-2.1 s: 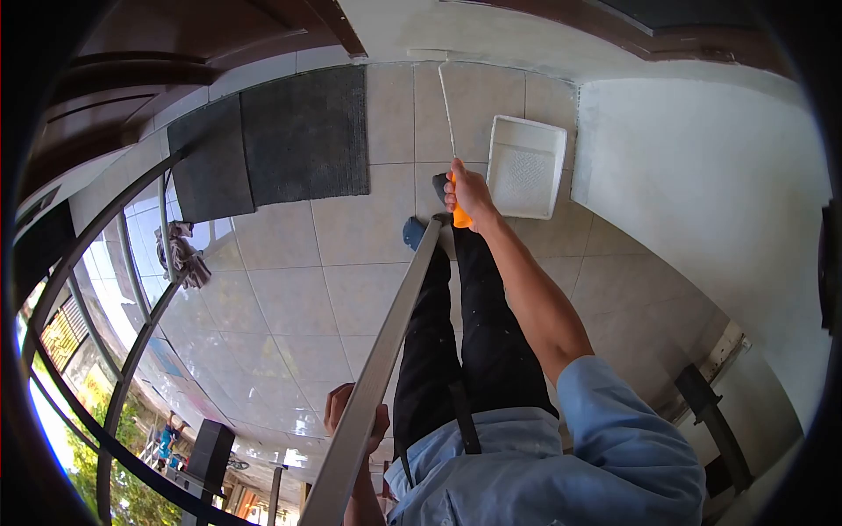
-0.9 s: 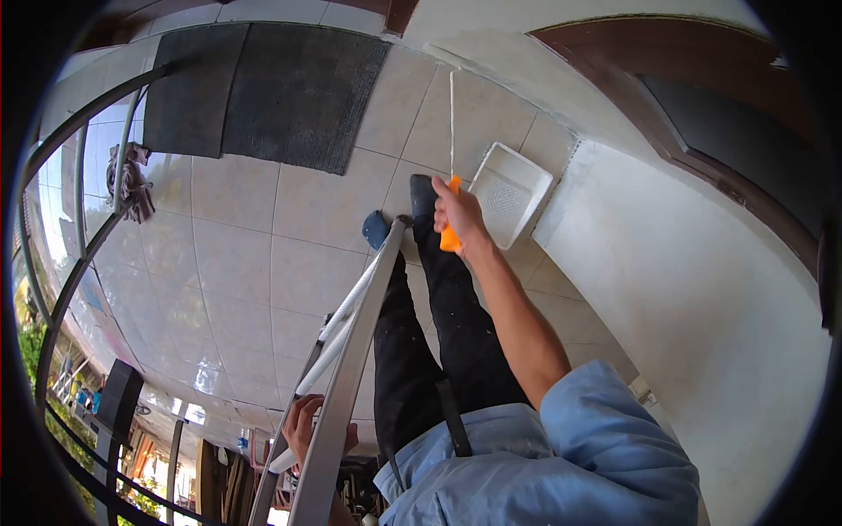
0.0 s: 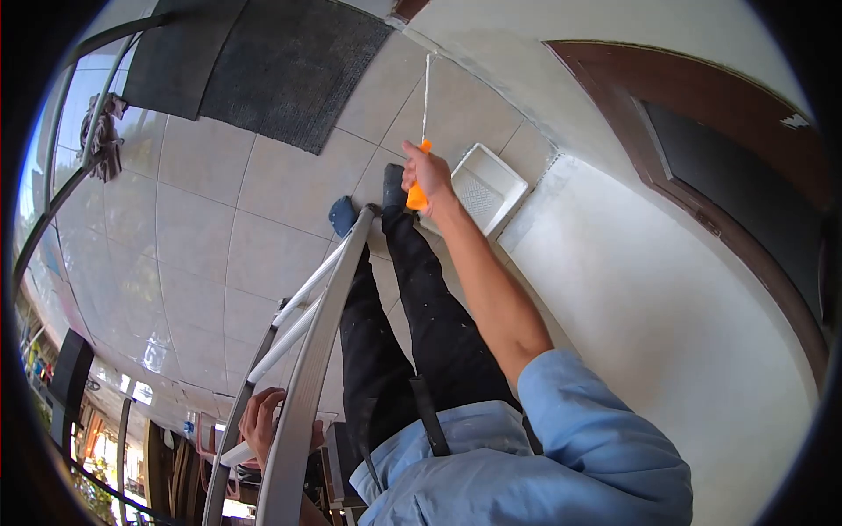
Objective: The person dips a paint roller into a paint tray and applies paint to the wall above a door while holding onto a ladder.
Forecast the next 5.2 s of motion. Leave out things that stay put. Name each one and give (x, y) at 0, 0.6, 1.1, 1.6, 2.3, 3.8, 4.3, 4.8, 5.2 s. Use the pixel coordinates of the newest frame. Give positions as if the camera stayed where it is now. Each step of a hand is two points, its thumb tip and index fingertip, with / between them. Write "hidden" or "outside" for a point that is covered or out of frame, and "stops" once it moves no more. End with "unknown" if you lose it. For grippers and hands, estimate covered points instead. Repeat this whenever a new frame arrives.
paint roller with orange handle: (425, 121) (422, 129) (421, 132) (432, 144) (457, 126) (449, 117) (439, 106) (430, 105) (425, 106)
right hand: (406, 142)/(414, 159) (398, 156)/(405, 174) (398, 157)/(402, 181) (428, 183)/(420, 202) (452, 141)/(437, 149) (442, 130)/(433, 141) (431, 116)/(424, 124) (424, 112)/(411, 118) (414, 115)/(401, 118)

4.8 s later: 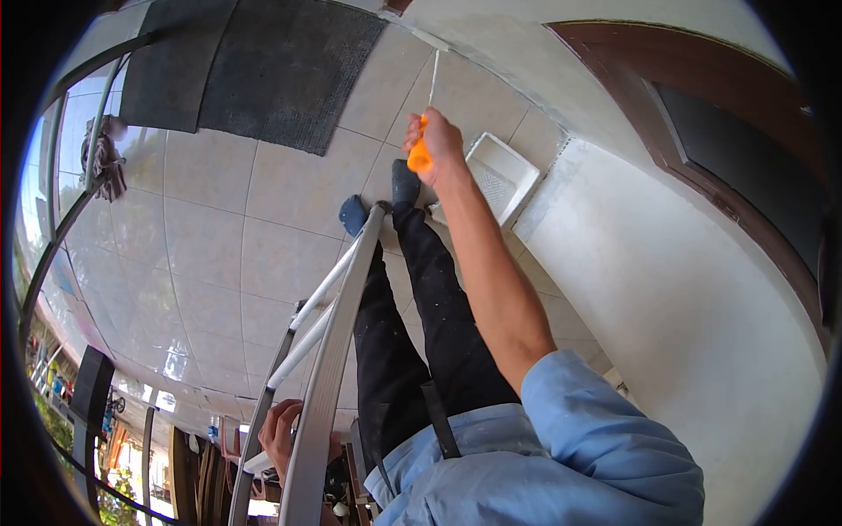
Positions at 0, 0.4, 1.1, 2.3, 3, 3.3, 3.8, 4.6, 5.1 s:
paint roller with orange handle: (430, 100) (424, 101) (420, 92) (440, 134) (429, 112) (433, 107) (472, 127) (497, 195) (488, 265)
left hand: (327, 431)/(295, 408) (332, 432)/(300, 409) (335, 433)/(299, 409) (335, 433)/(299, 410) (337, 433)/(301, 409) (336, 433)/(301, 408) (334, 432)/(300, 408) (335, 429)/(316, 417) (326, 425)/(312, 419)
right hand: (424, 108)/(411, 115) (414, 112)/(400, 116) (419, 102)/(407, 109) (446, 160)/(432, 170) (431, 128)/(423, 140) (431, 127)/(426, 139) (472, 155)/(464, 167) (481, 252)/(460, 263) (473, 315)/(464, 324)

